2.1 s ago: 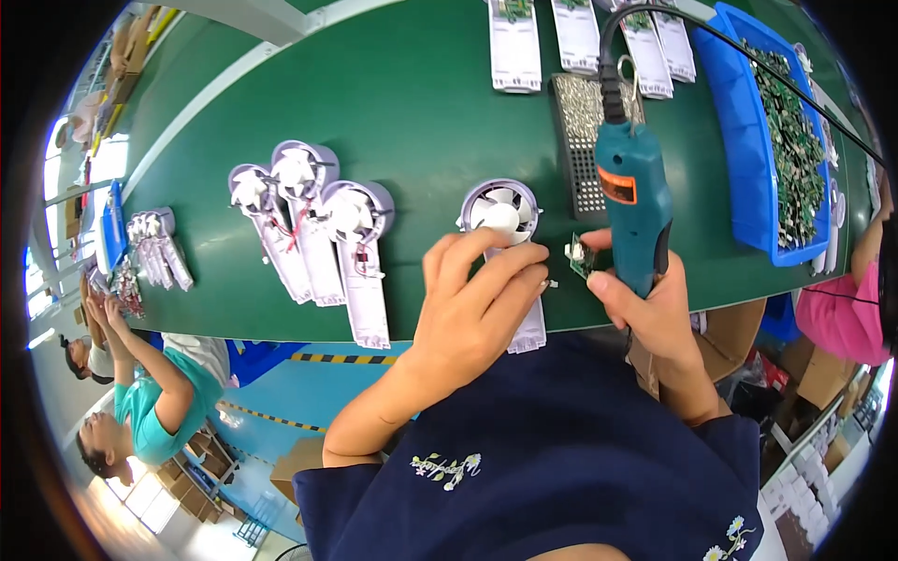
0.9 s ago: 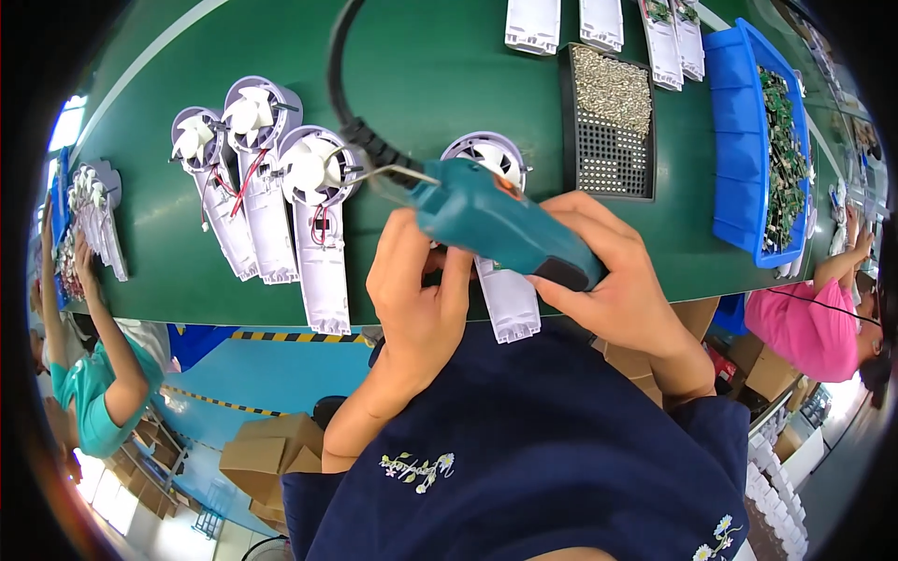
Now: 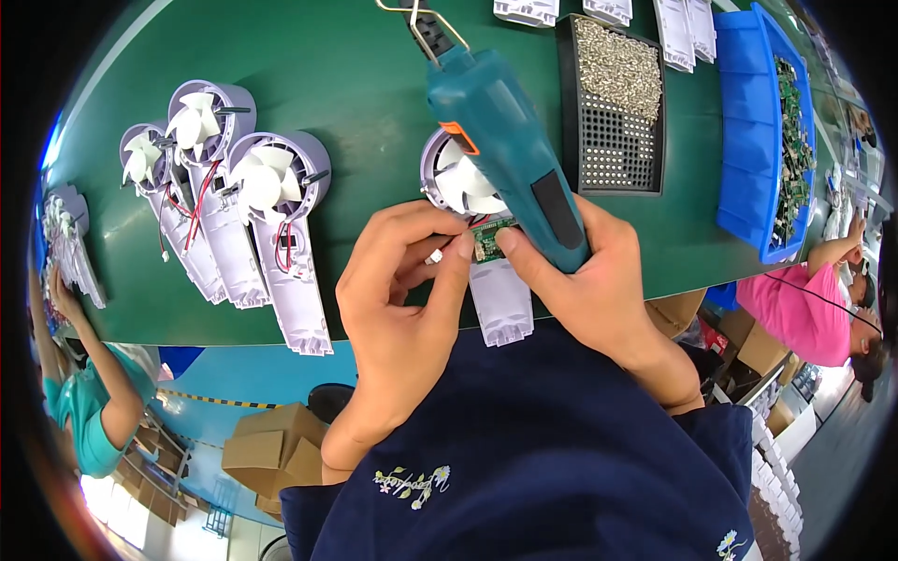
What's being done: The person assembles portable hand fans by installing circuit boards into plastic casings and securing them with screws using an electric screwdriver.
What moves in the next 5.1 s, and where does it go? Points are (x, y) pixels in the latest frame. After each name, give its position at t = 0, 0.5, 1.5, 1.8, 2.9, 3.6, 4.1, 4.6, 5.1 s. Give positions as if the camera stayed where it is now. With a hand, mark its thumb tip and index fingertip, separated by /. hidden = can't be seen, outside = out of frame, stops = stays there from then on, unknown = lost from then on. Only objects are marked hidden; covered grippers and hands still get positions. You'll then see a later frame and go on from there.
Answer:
teal electric screwdriver: (508, 154) (508, 152) (513, 150) (492, 164) (806, 275) (805, 272) (791, 353) (738, 378) (801, 350)
lilac hand fan casing: (485, 238) (488, 236) (488, 229) (473, 234) (504, 191) (506, 188) (517, 192) (524, 192) (520, 185)
small green circuit board: (490, 241) (493, 241) (490, 237) (471, 240) (513, 201) (515, 197) (525, 198) (533, 198) (525, 192)
left hand: (465, 242)/(457, 222) (468, 245)/(461, 223) (470, 242)/(467, 211) (467, 257)/(464, 217) (495, 224)/(491, 182) (499, 221)/(496, 178) (506, 223)/(504, 177) (502, 222)/(511, 180) (510, 214)/(512, 173)
right hand: (507, 237)/(522, 221) (507, 239)/(522, 219) (502, 233)/(525, 222) (503, 250)/(520, 219) (812, 349)/(788, 219) (807, 349)/(785, 213) (798, 425)/(789, 325) (730, 447)/(702, 324) (810, 402)/(798, 314)

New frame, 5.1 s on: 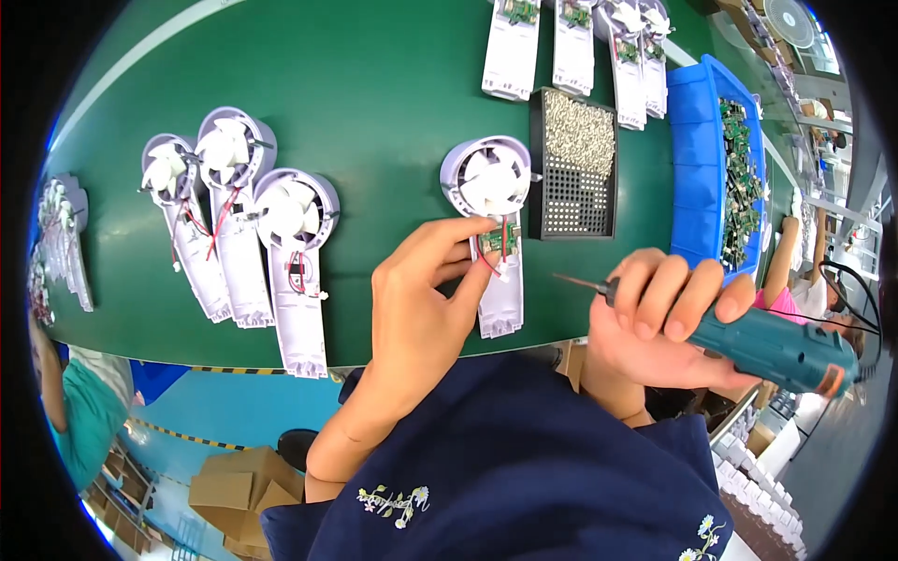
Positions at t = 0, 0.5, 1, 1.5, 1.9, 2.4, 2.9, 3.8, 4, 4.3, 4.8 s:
teal electric screwdriver: (744, 341) (746, 321) (795, 318) (746, 125) (764, 139) (665, 205) (574, 223) (562, 222) (580, 223) (608, 236) (471, 250)
lilac hand fan casing: (494, 234) (449, 171) (384, 92) (397, 13) (408, 12) (466, 28) stops
lilac hand fan casing: (296, 269) (296, 269) (296, 269) (296, 269) (296, 269) (296, 269) (296, 269) (296, 269) (296, 269) (348, 274) (419, 268)
small green circuit board: (498, 240) (448, 169) (377, 86) (393, 9) (404, 9) (464, 10) stops
small green circuit board: hidden hidden hidden hidden hidden (602, 281) (492, 317) (480, 319) (492, 316) (519, 319) (464, 295)
left hand: (486, 258)/(488, 223) (443, 171)/(441, 143) (367, 78)/(353, 63) (385, 1)/outside outside (592, 308)/(600, 240) (478, 320)/(451, 289) (442, 340)/(394, 316) (308, 317)/(300, 276) (366, 306)/(385, 273) (400, 274)/(398, 256)
right hand: (765, 385)/(732, 309) (762, 349)/(732, 301) (797, 345)/(761, 309) (734, 163)/(741, 156) (745, 175)/(754, 163) (608, 286)/(609, 248) (511, 321)/(513, 267) (492, 333)/(490, 272) (503, 337)/(507, 268) (529, 337)/(534, 278) (499, 305)/(491, 256)

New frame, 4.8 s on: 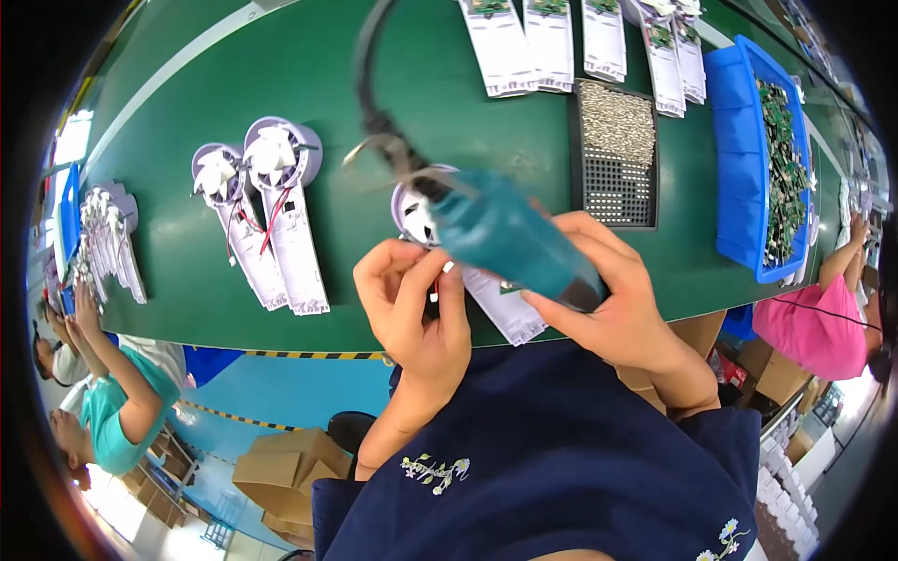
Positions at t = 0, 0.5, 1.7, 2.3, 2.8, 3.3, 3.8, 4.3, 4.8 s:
teal electric screwdriver: (515, 241) (497, 216) (498, 168) (484, 167) (771, 223) (784, 298) (785, 293) (769, 344) (709, 358)
lilac hand fan casing: (466, 258) (477, 258) (468, 248) (465, 247) (471, 243) (506, 221) (507, 220) (523, 218) (528, 222)
small green circuit board: (508, 285) (477, 258) (480, 257) (476, 254) (481, 252) (516, 230) (517, 230) (529, 226) (534, 229)
left hand: (448, 264)/(444, 247) (446, 259)/(439, 241) (453, 269)/(448, 248) (453, 270)/(449, 250) (473, 277)/(463, 246) (502, 256)/(501, 222) (500, 257)/(499, 220) (516, 247)/(519, 216) (515, 252)/(522, 217)
right hand: (542, 295)/(534, 247) (526, 267)/(514, 220) (490, 252)/(502, 236) (485, 249)/(502, 233) (785, 282)/(679, 244) (800, 355)/(766, 258) (795, 347)/(751, 248) (795, 405)/(759, 315) (717, 419)/(646, 308)

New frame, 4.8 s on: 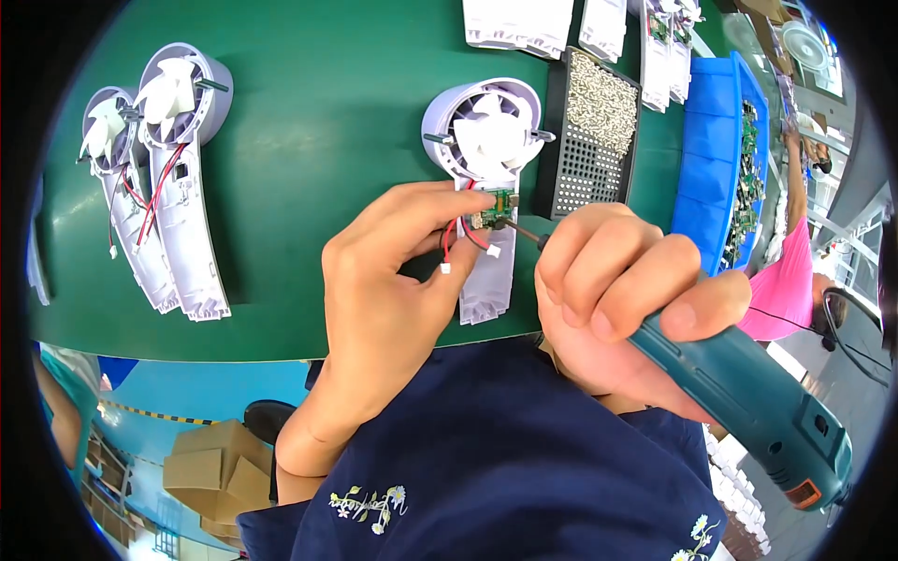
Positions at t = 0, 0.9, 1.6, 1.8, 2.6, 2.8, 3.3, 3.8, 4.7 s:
teal electric screwdriver: (730, 386) (807, 323) (728, 128) (736, 129) (581, 111) (604, 155) (571, 148) (545, 192) (626, 180)
lilac hand fan casing: (485, 201) (326, 98) outside outside outside stops
small green circuit board: (491, 209) (329, 90) outside outside outside stops
small green circuit board: hidden hidden hidden hidden (521, 283) (495, 270) (486, 259) (468, 291) (548, 262)
left hand: (466, 235)/(481, 194) (305, 98)/(311, 63) outside outside (490, 289)/(513, 263) (461, 289)/(473, 268) (477, 294)/(432, 198) (456, 307)/(420, 246) (412, 316)/(419, 284)
right hand: (723, 440)/(674, 332) (803, 358)/(792, 292) (718, 177)/(728, 160) (723, 174)/(732, 162) (557, 217)/(523, 190) (534, 276)/(525, 207) (505, 245)/(500, 207) (488, 308)/(475, 263) (565, 282)/(534, 224)

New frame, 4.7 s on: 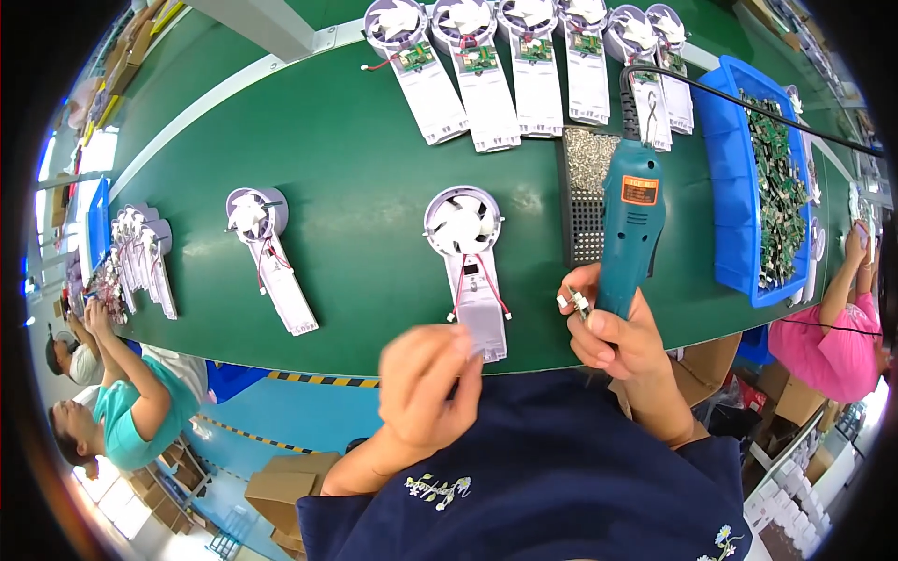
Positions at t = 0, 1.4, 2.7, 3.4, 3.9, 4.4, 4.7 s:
teal electric screwdriver: (633, 224) (505, 239) (493, 207) (792, 258) (763, 306) (759, 335) (746, 368)
lilac hand fan casing: (470, 271) (473, 281) (473, 269) (482, 266) (513, 258) (514, 259) (524, 258)
small green circuit board: (575, 303) (492, 279) (481, 275) (488, 272) (521, 264) (523, 264) (529, 263)
left hand: (474, 347)/(467, 320) (445, 276)/(452, 272) (458, 277)/(447, 269) (477, 291)/(474, 263) (507, 284)/(508, 255) (508, 284)/(509, 254) (515, 280)/(516, 253)
right hand: (588, 317)/(564, 274) (508, 300)/(510, 260) (489, 278)/(502, 267) (812, 332)/(718, 251) (782, 364)/(729, 268) (757, 391)/(704, 284) (768, 419)/(734, 332)

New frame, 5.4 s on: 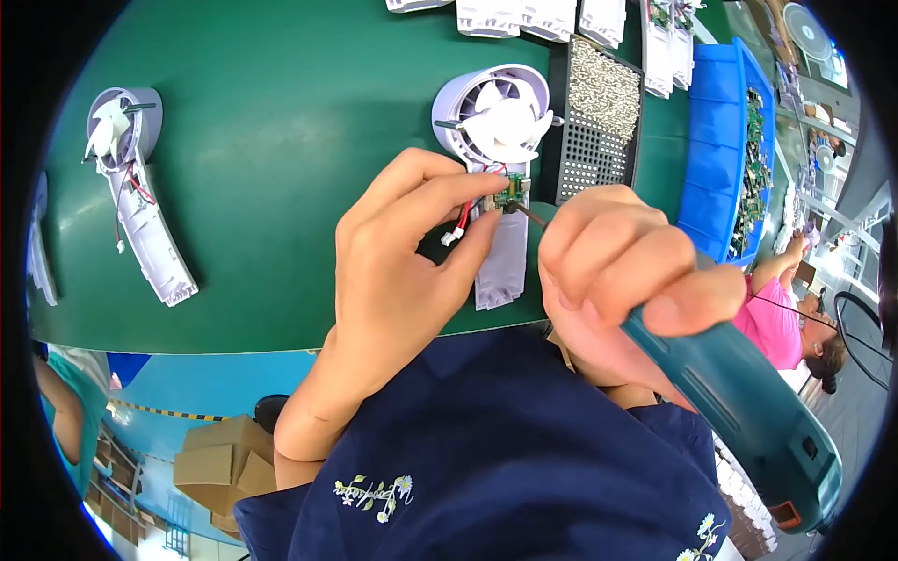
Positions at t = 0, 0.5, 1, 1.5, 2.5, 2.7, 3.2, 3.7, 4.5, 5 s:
teal electric screwdriver: (730, 400) (791, 318) (830, 216) (736, 115) (801, 155) (765, 157) (596, 168) (567, 149) (618, 146) (637, 173)
lilac hand fan casing: (417, 4) (417, 4) (417, 4) outside outside stops
lilac hand fan casing: (498, 185) (340, 194) (232, 74) hidden hidden hidden hidden hidden hidden hidden
lilac hand fan casing: (136, 198) (136, 198) (136, 198) (136, 198) (136, 198) (136, 198) (136, 198) (136, 198) (180, 169) (409, 220)
small green circuit board: (508, 192) (344, 193) (234, 67) hidden hidden hidden hidden hidden hidden hidden
small green circuit board: hidden hidden hidden hidden (742, 168) (674, 239) (518, 237) (500, 252) (536, 236) (537, 254)
left hand: (484, 216)/(495, 181) (323, 208)/(327, 174) (201, 76)/(215, 52) outside (449, 112)/(459, 30) (646, 249)/(679, 184) (501, 248)/(469, 207) (485, 273)/(432, 223) (178, 187)/(184, 167) (377, 226)/(375, 201)
right hand: (672, 387)/(662, 315) (789, 359)/(777, 295) (827, 229)/(796, 204) (727, 153)/(741, 148) (756, 178)/(758, 177) (701, 221)/(703, 206) (519, 268)/(531, 226) (517, 277)/(511, 224) (561, 268)/(538, 208) (541, 282)/(547, 213)

